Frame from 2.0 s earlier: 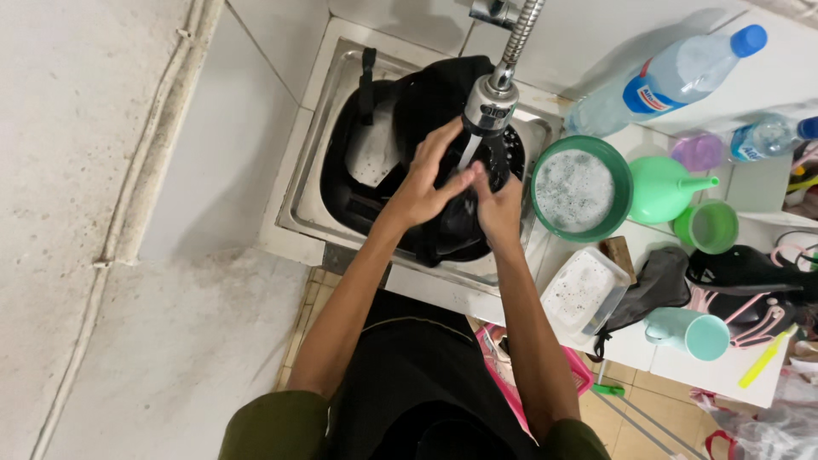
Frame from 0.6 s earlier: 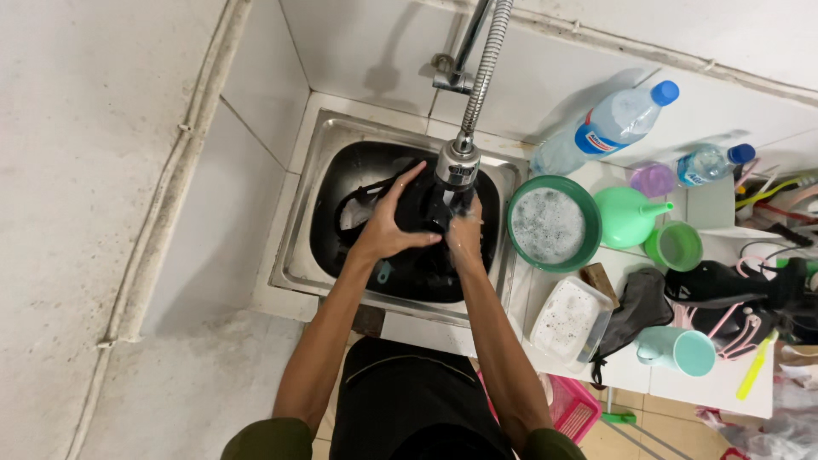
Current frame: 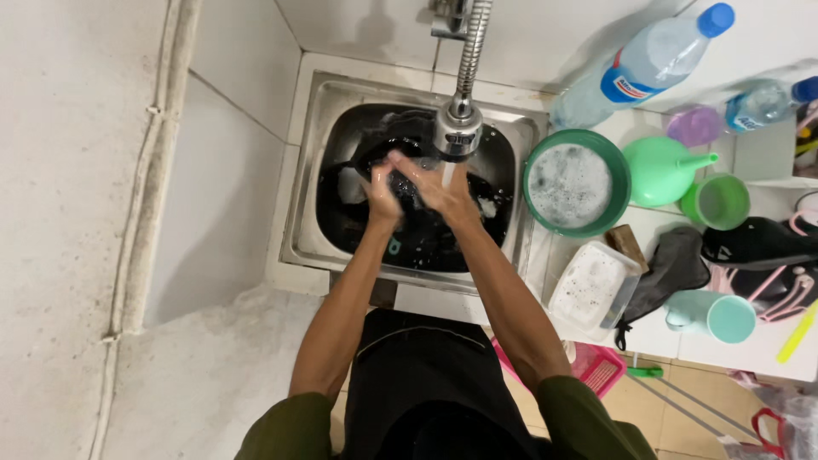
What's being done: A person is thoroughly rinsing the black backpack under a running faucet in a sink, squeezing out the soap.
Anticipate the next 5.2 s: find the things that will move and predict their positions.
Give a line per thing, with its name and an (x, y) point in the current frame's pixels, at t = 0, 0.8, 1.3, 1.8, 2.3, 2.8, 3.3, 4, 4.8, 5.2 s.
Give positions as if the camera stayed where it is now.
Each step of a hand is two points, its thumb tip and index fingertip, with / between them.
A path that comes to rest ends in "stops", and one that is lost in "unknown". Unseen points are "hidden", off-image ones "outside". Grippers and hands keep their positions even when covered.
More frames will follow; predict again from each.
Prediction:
black backpack: (412, 194) (421, 172) (390, 169) (378, 176) (293, 163) (292, 181) (256, 174) (369, 194) (398, 201) (377, 201)
left hand: (393, 165)/(399, 166) (427, 193)/(415, 167) (396, 172)/(387, 158) (379, 203)/(348, 172) (323, 198)/(325, 173) (320, 197)/(324, 176) (317, 210)/(324, 194) (462, 221)/(438, 207) (457, 203)/(440, 217) (300, 191)/(281, 164)
right hand: (392, 167)/(421, 142) (419, 247)/(445, 158) (390, 172)/(443, 128) (368, 252)/(394, 196) (395, 259)/(393, 206) (435, 185)/(436, 198) (421, 177)/(414, 195) (468, 200)/(466, 193) (493, 220)/(492, 214) (464, 246)/(475, 231)

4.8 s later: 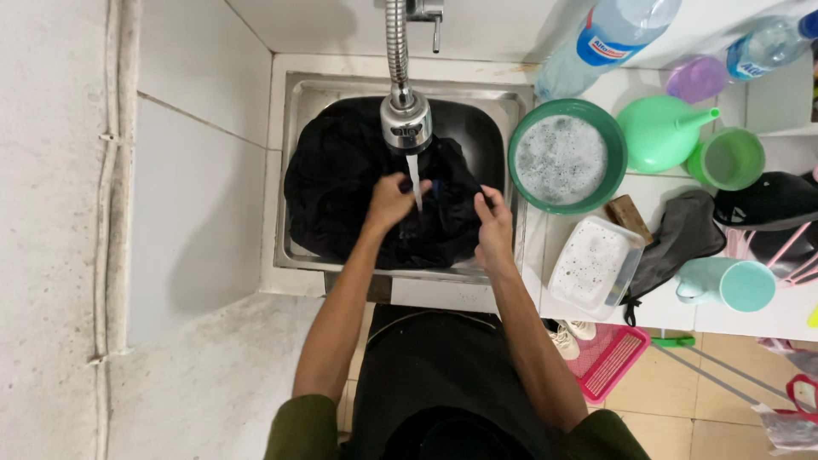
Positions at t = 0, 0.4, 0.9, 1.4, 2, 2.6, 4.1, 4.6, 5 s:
black backpack: (377, 189) (355, 191) (391, 195) (393, 193) (385, 204) (349, 191) (361, 195) (376, 194) (371, 196)
left hand: (436, 185)/(423, 200) (270, 190)/(246, 165) (361, 154)/(357, 163) (410, 215)/(376, 210) (384, 183)/(389, 181) (265, 114)/(281, 123) (415, 205)/(410, 205) (437, 228)/(425, 195) (433, 219)/(422, 202)
right hand: (478, 198)/(477, 192) (454, 228)/(465, 210) (382, 160)/(381, 168) (407, 196)/(414, 204) (384, 160)/(384, 166) (386, 155)/(373, 174) (423, 187)/(467, 172) (447, 238)/(457, 204) (443, 222)/(444, 202)

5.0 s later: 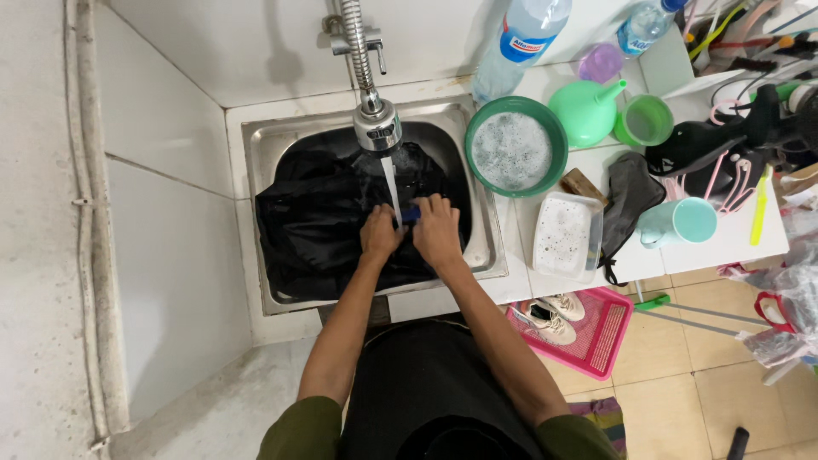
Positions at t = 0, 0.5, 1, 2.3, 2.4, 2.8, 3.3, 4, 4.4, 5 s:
black backpack: (348, 220) (350, 215) (353, 219) (337, 224) (336, 220) (340, 211) (352, 212) (199, 127) (174, 151) (181, 209)
left hand: (411, 230)/(397, 216) (382, 257)/(357, 215) (419, 237)/(398, 210) (339, 214)/(344, 209) (339, 215)/(344, 209) (312, 221)/(318, 219) (290, 195)/(266, 221) (100, 129)/(65, 79) (69, 179)/(33, 112) (118, 325)/(22, 225)
right hand: (422, 228)/(418, 209) (394, 222)/(404, 217) (451, 184)/(450, 181) (383, 192)/(381, 200) (374, 204)/(370, 217) (370, 210)/(370, 209) (374, 218)/(376, 210) (408, 210)/(398, 221) (400, 226)/(392, 238) (335, 222)/(322, 234)

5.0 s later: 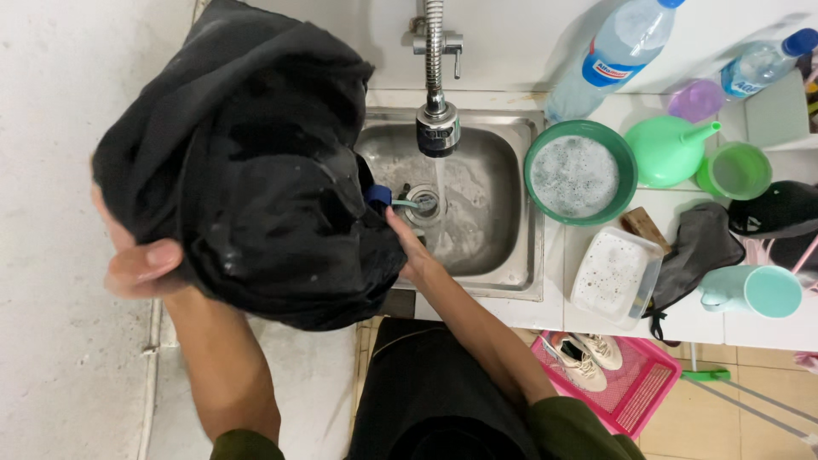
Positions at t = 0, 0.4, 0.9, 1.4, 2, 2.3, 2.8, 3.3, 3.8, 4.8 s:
black backpack: (249, 172) (229, 192) (347, 195) (387, 215) (392, 214) (408, 222) (430, 230) (437, 223) (383, 168) (387, 179)
left hand: (180, 258)/(128, 160) (178, 296)/(138, 210) (279, 252)/(264, 208) (343, 225)/(323, 214) (370, 224)/(333, 186) (395, 210)/(380, 216) (448, 198)/(414, 165) (465, 288)/(448, 223) (327, 110)/(324, 123) (351, 159)/(354, 166)
right hand: (380, 211)/(367, 221) (357, 225)/(364, 209) (436, 205)/(452, 207) (448, 226)/(464, 203) (416, 177)/(414, 194) (393, 174)/(403, 179) (471, 199)/(462, 215) (473, 206)/(488, 196) (405, 229)/(430, 160) (416, 153)/(409, 164)

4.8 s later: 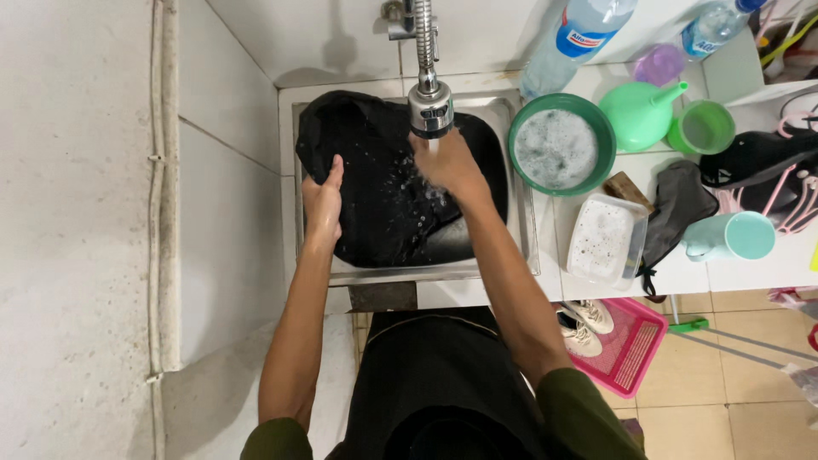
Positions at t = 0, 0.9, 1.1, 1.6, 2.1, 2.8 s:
black backpack: (377, 179) (339, 186) (369, 199) stops
left hand: (338, 163)/(341, 169) (247, 155)/(260, 150) (300, 200)/(279, 196) (356, 227)/(294, 207) (400, 236)/(396, 207) (441, 180)/(438, 193)
right hand: (408, 149)/(401, 160) (453, 175)/(465, 197) (472, 201)/(482, 188) (401, 159)/(388, 165) (413, 165)/(411, 165) (437, 196)/(435, 198)

